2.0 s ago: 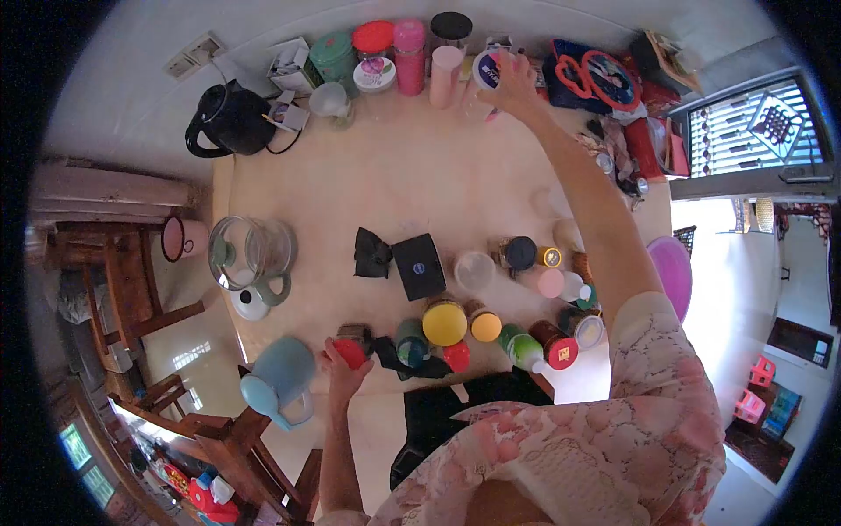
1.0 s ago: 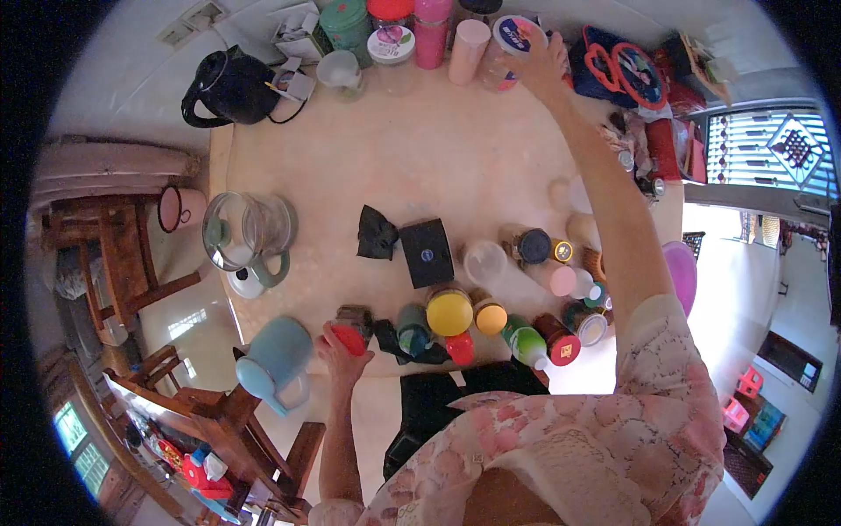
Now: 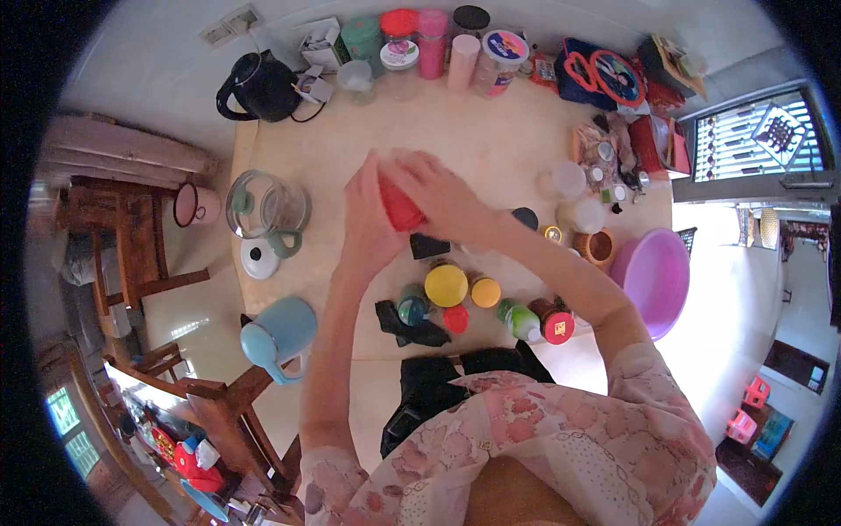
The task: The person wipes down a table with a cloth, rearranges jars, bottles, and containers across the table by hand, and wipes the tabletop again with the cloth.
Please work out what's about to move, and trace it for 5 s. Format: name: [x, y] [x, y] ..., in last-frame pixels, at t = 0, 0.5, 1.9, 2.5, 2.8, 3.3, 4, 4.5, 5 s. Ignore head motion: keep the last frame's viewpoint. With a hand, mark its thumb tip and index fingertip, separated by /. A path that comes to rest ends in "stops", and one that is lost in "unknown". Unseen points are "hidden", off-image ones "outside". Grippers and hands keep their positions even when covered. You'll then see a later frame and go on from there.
square jar with red lid: [399, 200] [385, 134] [361, 118] stops
black box: [430, 245] [430, 245] [418, 224] [407, 113] stops
pale pink bottle: [541, 250] [541, 250] [541, 250] [541, 250] [541, 250] [541, 250] [541, 250] [537, 249] [571, 204]
left hand: [410, 217]/[377, 154] [375, 246]/[360, 218] [366, 294]/[350, 265] [365, 291]/[348, 263] [365, 291]/[348, 263] [366, 292]/[350, 263] [367, 295]/[351, 262] [376, 295]/[351, 261] [387, 280]/[357, 239]
right hand: [415, 221]/[384, 168] [386, 157]/[385, 105] [407, 244]/[407, 197] [414, 123]/[397, 81] [416, 114]/[392, 79] [415, 129]/[400, 95] [563, 217]/[572, 197] [538, 266]/[549, 231] [577, 223]/[588, 185]

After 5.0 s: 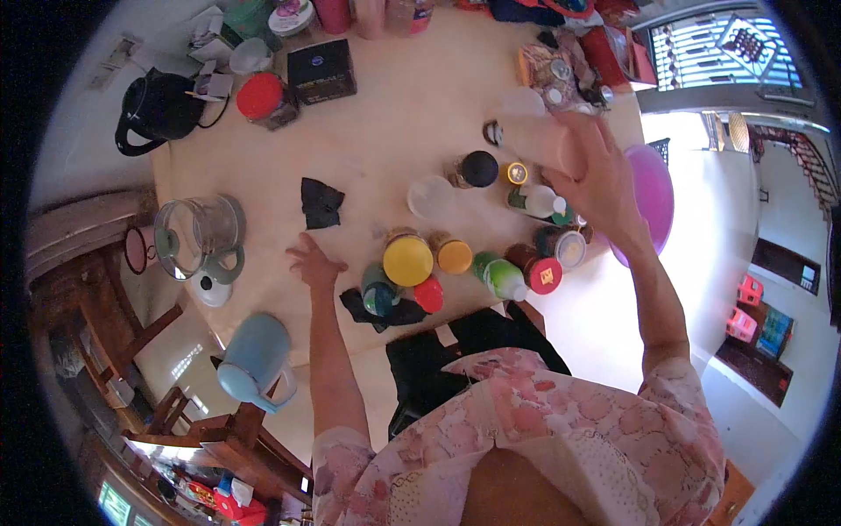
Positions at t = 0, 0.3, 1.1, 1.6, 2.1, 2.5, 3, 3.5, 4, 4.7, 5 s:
pale pink bottle: [539, 142] [410, 54] [369, 43] [372, 34] stops
green bottle with white cap: [501, 276] [501, 276] [501, 276] [501, 276] [502, 277] [498, 274] [554, 245] [431, 56] [408, 43] stops
right hand: [551, 166]/[559, 116] [421, 64]/[422, 23] [358, 23]/outside [497, 122]/[496, 98] [523, 295]/[517, 270] [504, 297]/[518, 274] [587, 252]/[598, 237] [435, 43]/[446, 26] [403, 23]/[414, 10] [552, 189]/[560, 175] [545, 211]/[560, 199]

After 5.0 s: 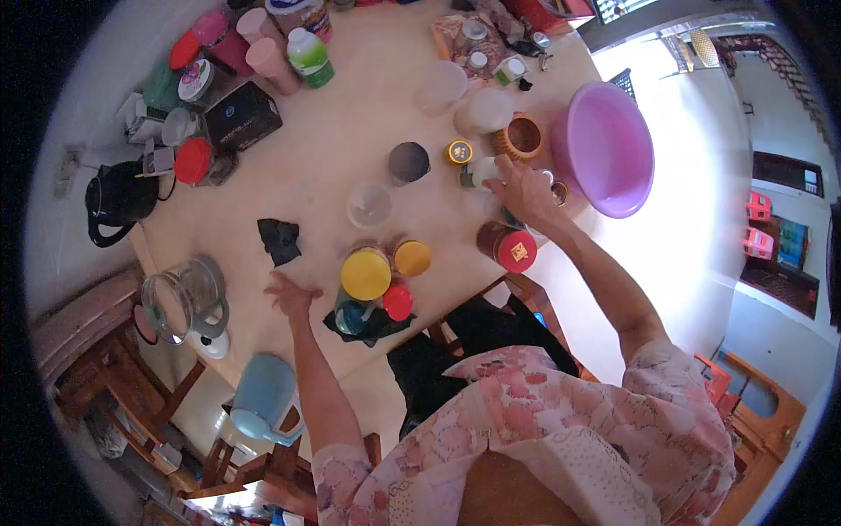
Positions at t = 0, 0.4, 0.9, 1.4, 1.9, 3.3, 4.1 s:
white bottle with green label: [482, 174] [509, 154] [376, 14] [342, 12] [341, 26] hidden hidden
frosted plastic container: [442, 87] [442, 87] [442, 87] [442, 87] [442, 87] [350, 36] [351, 35]
right hand: [489, 185]/[503, 168] [533, 148]/[541, 130] [380, 2]/outside outside [343, 2]/outside [343, 50]/[344, 12] [488, 96]/[497, 62]

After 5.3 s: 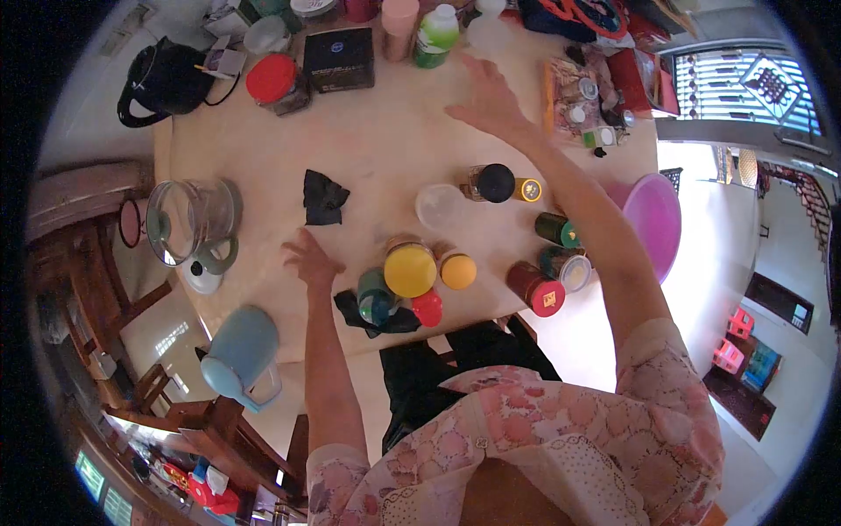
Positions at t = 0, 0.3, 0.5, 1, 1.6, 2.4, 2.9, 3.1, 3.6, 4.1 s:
translucent jar with white lid: [453, 82] [401, 70] [394, 70] [401, 69] stops
glass jar with black lid: [490, 183] [490, 183] [490, 183] [490, 183] [485, 170] [451, 75] stops
clear plastic tub with green label: [440, 206] [440, 206] [440, 206] [440, 206] [440, 206] [440, 206] [440, 206] [432, 207] [498, 81] [505, 77]
right hand: [450, 108]/[465, 53] [396, 88]/[403, 41] [384, 88]/[396, 38] [447, 152]/[448, 104] [492, 180]/[491, 143] [450, 79]/[455, 44] [444, 231]/[412, 192] [442, 229]/[415, 191] [495, 94]/[509, 48] [467, 111]/[484, 67]

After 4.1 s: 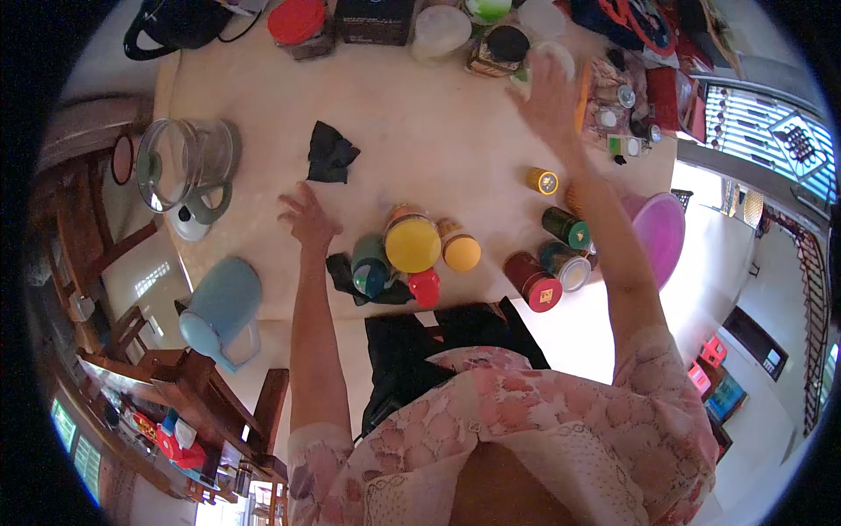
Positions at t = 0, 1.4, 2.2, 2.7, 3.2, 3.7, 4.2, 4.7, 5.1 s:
large jar with yellow lid: [411, 241] [358, 67] [366, 67] stops
small jar with orange-yellow lid: [460, 249] [460, 249] [456, 240] [425, 86] [430, 79] stops
dark red canister: [535, 284] [535, 284] [535, 284] [535, 284] [535, 284] [534, 282] [526, 238] [478, 98] [490, 92]
right hand: [504, 91]/[532, 51] [347, 95]/[359, 34] [459, 261]/[442, 228] [417, 100]/[427, 62] [483, 180]/[487, 136] [529, 315]/[543, 275] [537, 268]/[551, 230] [474, 106]/[492, 68] [497, 129]/[527, 90]

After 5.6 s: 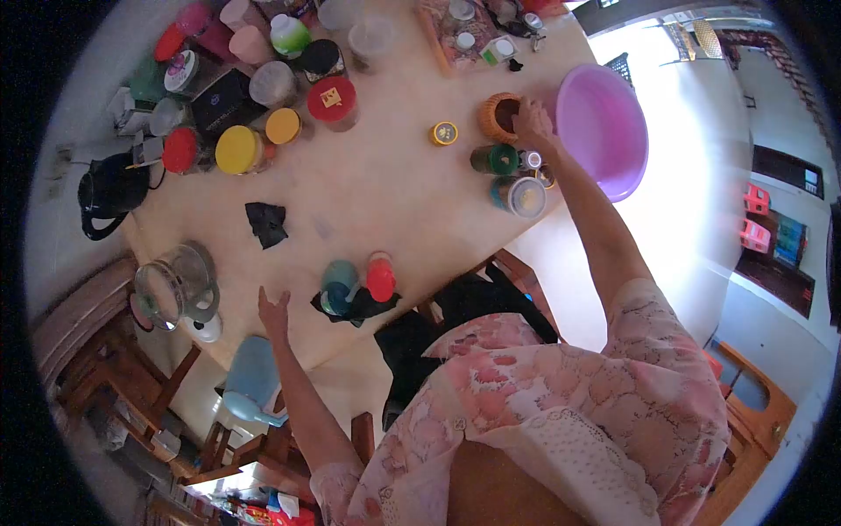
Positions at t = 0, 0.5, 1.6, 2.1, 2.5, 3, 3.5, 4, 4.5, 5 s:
orange woven pot: [503, 117] [504, 113] [399, 85] stops
flat printed box topped with small bottles: [463, 36] [463, 36] [463, 36] [460, 35] [460, 29] [424, 14] [432, 24] stops
dark green canister: [495, 159] [495, 159] [495, 159] [495, 159] [495, 159] [495, 159] [495, 159] [488, 160] [447, 66] [445, 57]
left hand: [289, 295]/[262, 287] [307, 313]/[280, 303] [286, 267]/[264, 252] [353, 209]/[336, 183] [368, 204]/[354, 179] [365, 207]/[350, 185] [360, 234]/[345, 210] [375, 251]/[359, 228] [372, 257]/[353, 235] [374, 253]/[356, 229]
right hand: [517, 114]/[526, 105] [524, 105]/[522, 96] [419, 74]/[419, 71] [498, 72]/[507, 62] [494, 62]/[491, 50] [467, 46]/[466, 30] [483, 99]/[480, 84] [484, 174]/[492, 141] [451, 76]/[456, 43] [437, 71]/[453, 32]

